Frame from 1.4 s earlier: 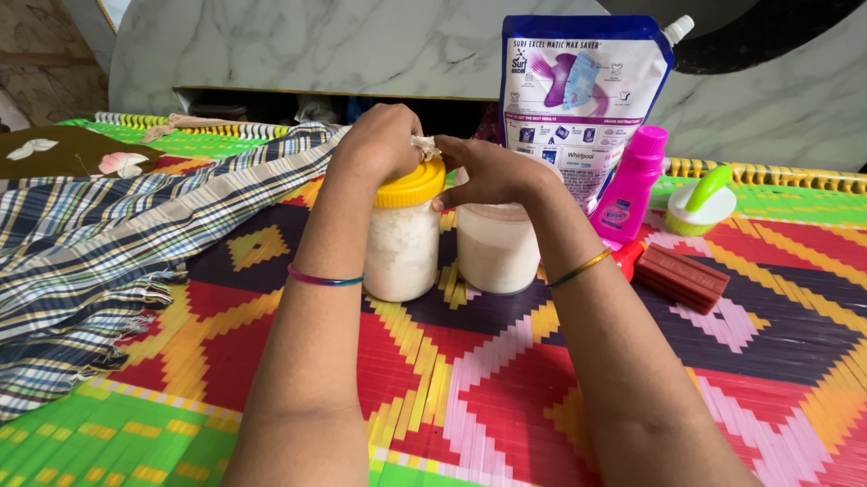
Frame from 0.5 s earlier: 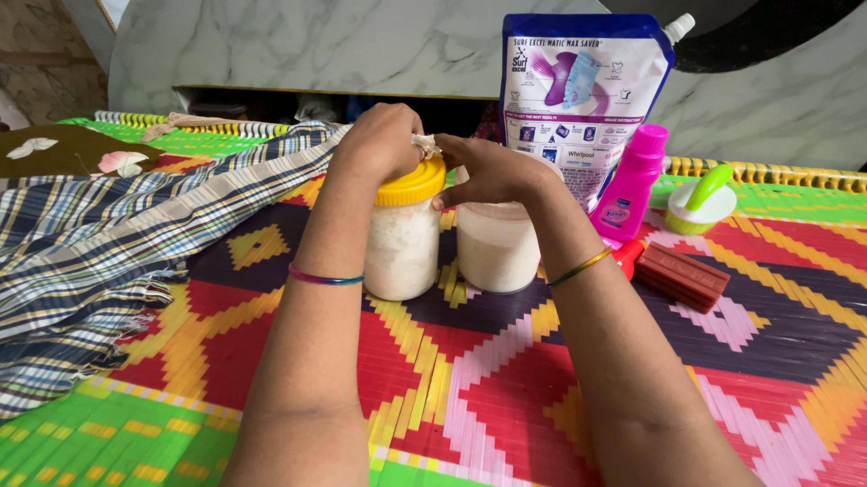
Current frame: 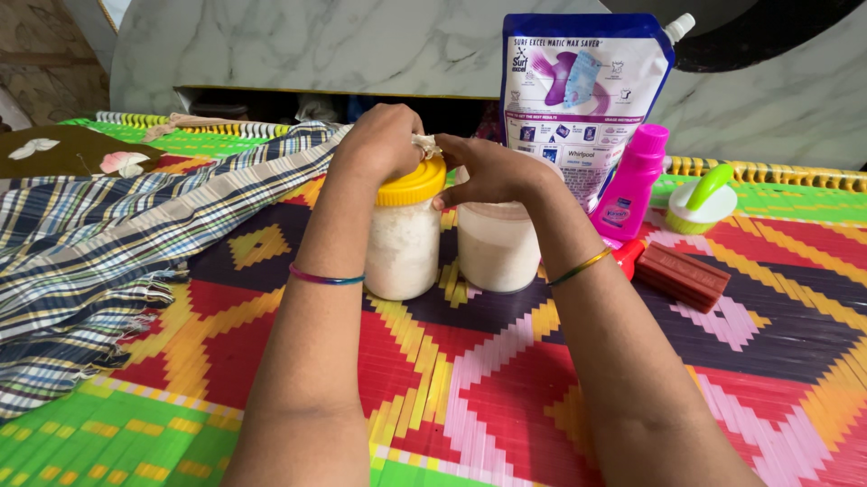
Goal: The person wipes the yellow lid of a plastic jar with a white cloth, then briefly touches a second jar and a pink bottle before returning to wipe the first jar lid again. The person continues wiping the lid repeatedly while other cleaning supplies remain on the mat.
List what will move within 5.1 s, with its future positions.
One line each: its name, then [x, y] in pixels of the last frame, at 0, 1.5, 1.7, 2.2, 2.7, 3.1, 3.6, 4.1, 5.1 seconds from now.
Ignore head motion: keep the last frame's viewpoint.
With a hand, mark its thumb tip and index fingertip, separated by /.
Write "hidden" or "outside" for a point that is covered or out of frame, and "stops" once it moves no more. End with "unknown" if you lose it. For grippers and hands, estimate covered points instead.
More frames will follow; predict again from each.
white cloth: [425, 143] [426, 144] [424, 146] [424, 147] [424, 143] [422, 147] [401, 139] [412, 164] [420, 164]
left hand: [415, 151]/[419, 141] [418, 150]/[418, 143] [413, 152]/[419, 142] [416, 153]/[419, 143] [414, 152]/[419, 140] [414, 154]/[417, 143] [394, 151]/[391, 136] [399, 182]/[397, 157] [404, 175]/[408, 158]

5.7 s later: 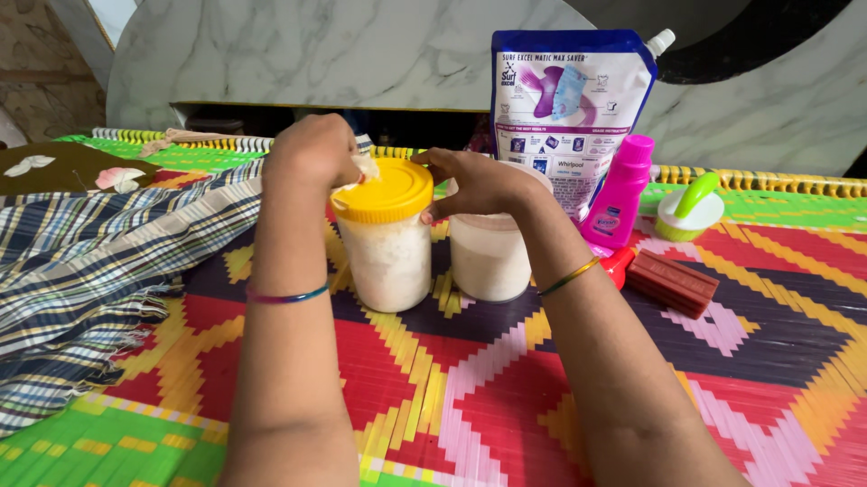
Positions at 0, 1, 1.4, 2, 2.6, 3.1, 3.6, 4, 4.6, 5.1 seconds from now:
white cloth: [366, 162] [404, 154] [369, 177] [422, 160] [362, 174] [420, 164] [367, 168] [416, 176] [360, 157] [414, 175]
left hand: [353, 182]/[348, 167] [392, 163]/[395, 153] [350, 190]/[341, 169] [396, 164]/[399, 155] [346, 195]/[336, 173] [401, 178]/[402, 161] [350, 183]/[340, 163] [395, 188]/[396, 169] [356, 174]/[346, 152] [401, 190]/[404, 167]

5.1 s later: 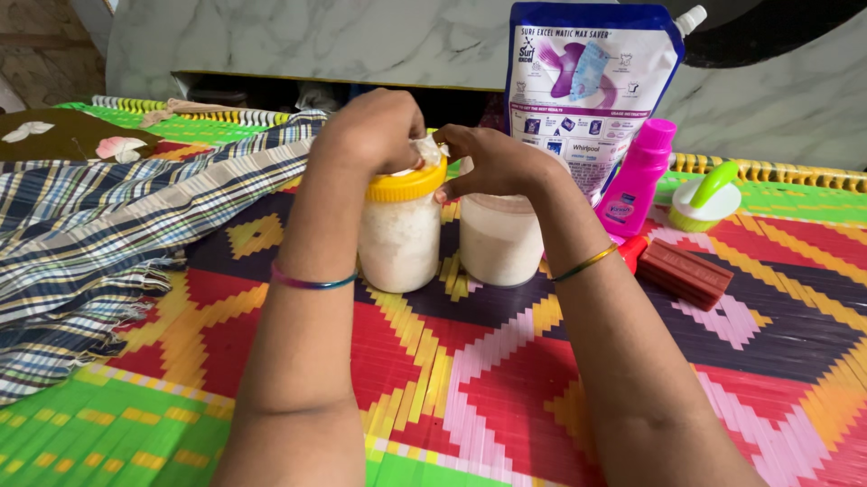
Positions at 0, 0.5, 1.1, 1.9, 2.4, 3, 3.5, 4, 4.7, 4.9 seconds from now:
white cloth: [425, 152] [389, 125] [462, 104] [547, 144] [487, 173] [546, 185] [522, 186] [498, 187] [550, 172] [500, 190]
left hand: [412, 166]/[416, 143] [382, 140]/[376, 122] [460, 115]/[453, 88] [483, 184]/[461, 153] [480, 193]/[469, 107] stops
right hand: [442, 202]/[436, 142] [439, 199]/[432, 133] [474, 159]/[462, 71] [539, 145]/[542, 137] [495, 170]/[481, 167] [547, 180]/[533, 171] [507, 137]/[498, 131] [505, 182]/[490, 173] [557, 154]/[540, 155] [515, 185]/[501, 178]

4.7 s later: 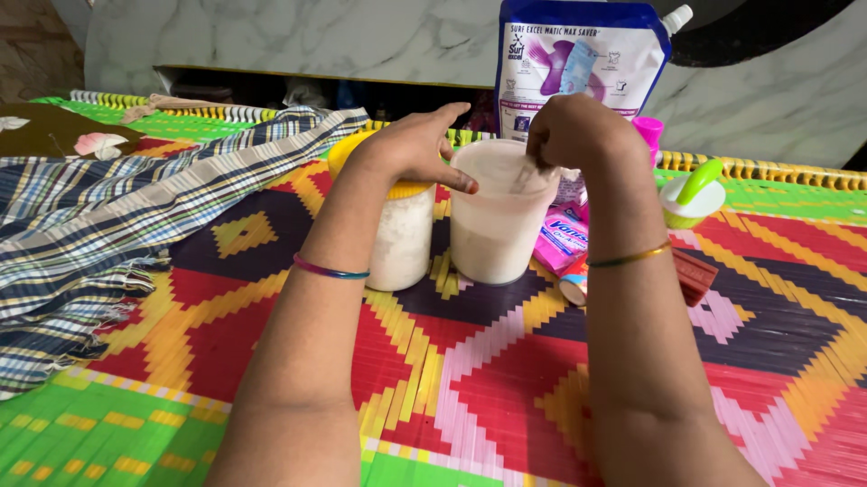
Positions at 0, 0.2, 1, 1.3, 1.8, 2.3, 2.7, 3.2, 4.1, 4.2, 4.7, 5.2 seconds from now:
white cloth: [542, 170] [492, 188] [541, 187] [466, 166] hidden hidden hidden [463, 155] [470, 152] [471, 152] [524, 182] [542, 126]
left hand: [468, 194]/[462, 100] [469, 193]/[460, 102] [467, 192]/[462, 102] [465, 191]/[466, 107] [468, 193]/[464, 104] [467, 190]/[464, 103] [468, 192]/[464, 107] [468, 188]/[465, 151] [467, 190]/[470, 118] stops
right hand: [548, 152]/[532, 153] [507, 184]/[493, 177] [525, 179]/[513, 171] [469, 160]/[453, 151] [536, 146]/[525, 140] [472, 156]/[458, 150] [536, 144]/[528, 140] [469, 147]/[460, 139] [459, 152]/[461, 144] [477, 142]/[473, 134] [524, 172]/[511, 165] [544, 127]/[545, 114]

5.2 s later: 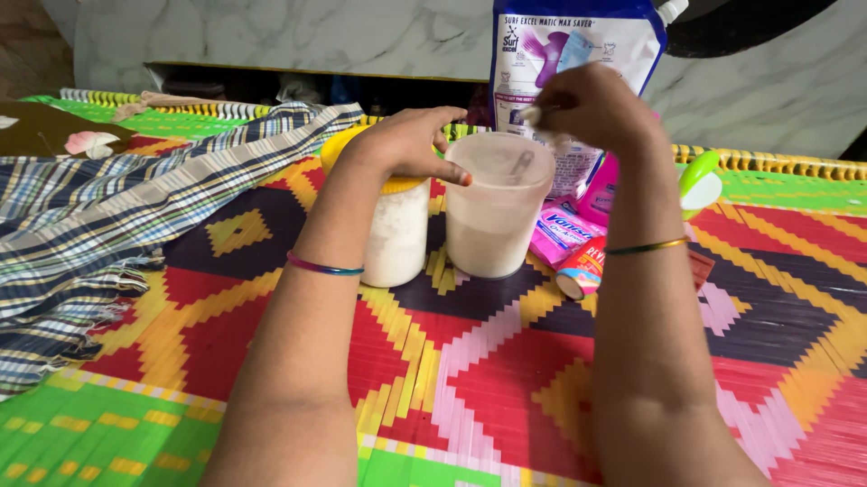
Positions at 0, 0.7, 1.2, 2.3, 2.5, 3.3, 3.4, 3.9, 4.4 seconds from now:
white cloth: [538, 120] [568, 223] [610, 118] [609, 95] [546, 137] [543, 167] [529, 160] [493, 163] [644, 199]
translucent jar with pale lid: [494, 206] [494, 206] [494, 206] [494, 206] [494, 206] [479, 180] [468, 175] [471, 157] [471, 157]
pink bottle: [603, 189] [603, 189] [617, 189] [556, 173] [498, 227] [521, 227] [510, 223] [484, 232] [493, 236]
left hand: [464, 185]/[460, 108] [466, 185]/[464, 115] [462, 185]/[460, 118] [460, 183]/[460, 111] [460, 184]/[457, 109] [489, 185]/[512, 136] [477, 162]/[491, 137] [449, 171]/[460, 137] [496, 215]/[509, 169]
right hand: [539, 122]/[540, 108] [536, 213]/[548, 212] [609, 105]/[603, 101] [590, 112]/[581, 80] [526, 171]/[509, 130] [539, 188]/[532, 153] [526, 183]/[527, 154] [484, 195]/[487, 167] [627, 199]/[657, 198]

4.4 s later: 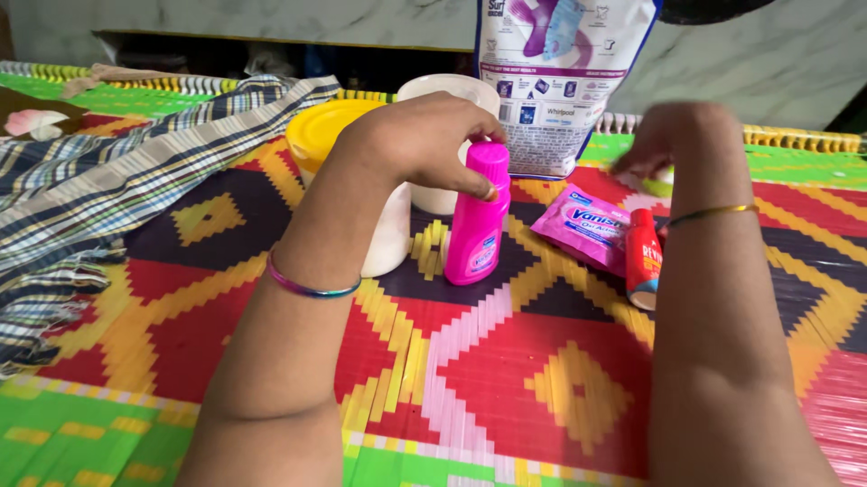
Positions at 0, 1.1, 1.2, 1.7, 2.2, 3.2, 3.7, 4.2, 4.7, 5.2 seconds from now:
white cloth: [629, 177] [608, 140] [581, 140] [482, 140] [490, 150] [506, 120] [514, 105] [479, 92] [508, 93] [506, 121]
jar with yellow lid: [381, 214] [381, 214] [381, 214] [381, 214] [381, 214] [381, 214] [381, 214] [364, 199] stops
translucent jar with pale lid: [444, 142] [444, 142] [444, 142] [444, 142] [444, 142] [450, 133] [476, 136] stops
pink bottle: [478, 216] [448, 216] stops
slim red bottle: [643, 258] [625, 236] [592, 224] [489, 213] stops
left hand: [481, 195]/[494, 146] [452, 204]/[466, 142] [459, 190]/[468, 128] [446, 132]/[443, 108] [448, 126]/[439, 115] [427, 127]/[405, 95] [444, 123]/[429, 100] [407, 109]/[384, 98] [416, 114]/[392, 109] [382, 107]/[380, 99]
right hand: [612, 177]/[641, 175] [602, 188]/[608, 168] [575, 175]/[583, 153] [475, 168]/[487, 146] [476, 169]/[490, 161] [494, 148]/[489, 118] [504, 131]/[511, 97] [493, 93]/[499, 76] [521, 99]/[505, 92] [512, 116]/[500, 112]

